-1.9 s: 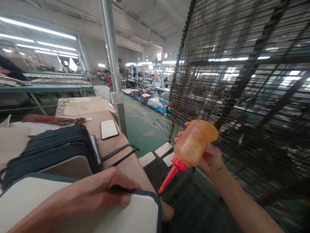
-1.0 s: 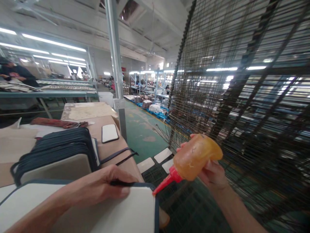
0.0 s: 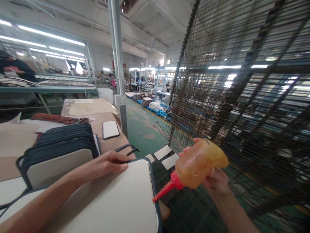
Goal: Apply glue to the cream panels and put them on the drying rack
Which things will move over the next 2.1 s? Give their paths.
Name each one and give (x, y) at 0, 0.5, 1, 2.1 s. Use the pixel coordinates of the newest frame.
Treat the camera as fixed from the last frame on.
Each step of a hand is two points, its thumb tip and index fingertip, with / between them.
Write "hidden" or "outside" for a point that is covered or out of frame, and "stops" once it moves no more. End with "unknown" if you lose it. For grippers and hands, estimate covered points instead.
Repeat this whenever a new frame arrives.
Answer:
amber glue bottle with red nozzle: (197, 166) (195, 165) (197, 162) (181, 154)
cream panel with dark trim: (99, 205) (102, 196) (111, 184) (120, 177)
left hand: (129, 167)/(135, 174) (128, 160)/(136, 159) (122, 152)/(131, 152) (125, 146)/(128, 144)
right hand: (208, 166)/(196, 143) (207, 165)/(194, 144) (208, 163)/(201, 143) (188, 155)/(192, 139)

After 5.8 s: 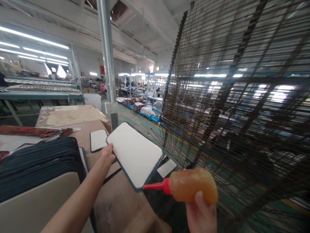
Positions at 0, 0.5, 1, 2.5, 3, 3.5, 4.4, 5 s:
amber glue bottle with red nozzle: (189, 186) (179, 181) (177, 180) (225, 167) (231, 175) (242, 188) (246, 189) (227, 183)
cream panel with dark trim: hidden hidden (153, 163) (145, 213) (140, 221) (138, 220) (137, 203) (140, 190)
right hand: (199, 187)/(204, 171) (190, 183)/(181, 174) (189, 179)/(180, 172) (238, 167)/(228, 153) (251, 182)/(229, 151) (265, 196)/(237, 161) (270, 198)/(244, 165) (236, 188)/(243, 167)

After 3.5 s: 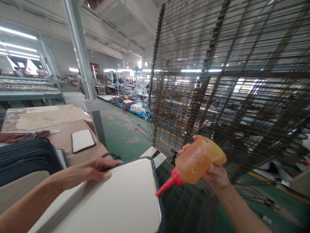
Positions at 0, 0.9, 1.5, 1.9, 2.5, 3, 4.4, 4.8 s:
amber glue bottle with red nozzle: (197, 162) (203, 163) (190, 161) (176, 159) (160, 160) (150, 163) (132, 184) (156, 142)
cream panel with dark trim: (110, 203) (112, 190) (117, 179) (110, 179) (101, 179) (98, 179) (109, 171) (120, 170)
left hand: (113, 172)/(127, 166) (116, 166)/(127, 158) (116, 161)/(125, 154) (109, 161)/(119, 153) (103, 155)/(113, 150) (103, 150)/(112, 145) (111, 145)/(114, 140) (122, 148)/(127, 142)
right hand: (208, 163)/(197, 141) (215, 166)/(204, 145) (195, 163)/(204, 147) (179, 159)/(189, 144) (161, 160)/(172, 145) (149, 164)/(160, 146) (137, 187)/(151, 158) (157, 141)/(170, 131)

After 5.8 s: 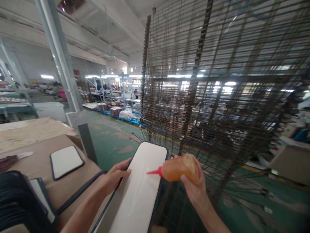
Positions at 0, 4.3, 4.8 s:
amber glue bottle with red nozzle: (178, 169) hidden (124, 200)

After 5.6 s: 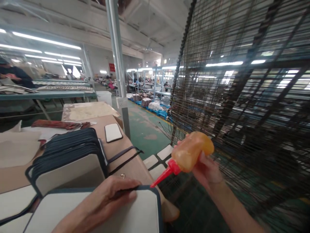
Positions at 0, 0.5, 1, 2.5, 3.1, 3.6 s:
amber glue bottle with red nozzle: (190, 153) (205, 161) (208, 166) (213, 178) (210, 171) (199, 165)
cream panel with dark trim: (99, 215) (103, 226) (108, 225) (117, 208) (130, 186) (131, 189)
left hand: (135, 193)/(139, 198) (152, 203)/(151, 215) (148, 193)/(148, 202) (137, 166)/(138, 169) (132, 156)/(134, 157) (131, 156)/(127, 159)
right hand: (202, 150)/(190, 136) (220, 163)/(202, 140) (222, 168)/(205, 143) (227, 181)/(212, 152) (222, 175)/(223, 152) (210, 170)/(210, 146)

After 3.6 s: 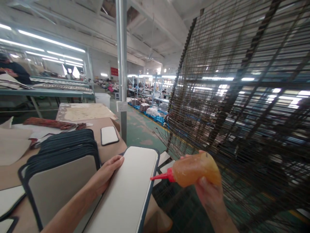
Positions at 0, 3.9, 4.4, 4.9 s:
amber glue bottle with red nozzle: (193, 170) (188, 184) (170, 170) (162, 172)
cream panel with dark trim: (126, 193) hidden (143, 169) (142, 172)
right hand: (202, 175)/(203, 153) (196, 187)/(189, 181) (177, 171)/(172, 168) (169, 170)/(165, 167)

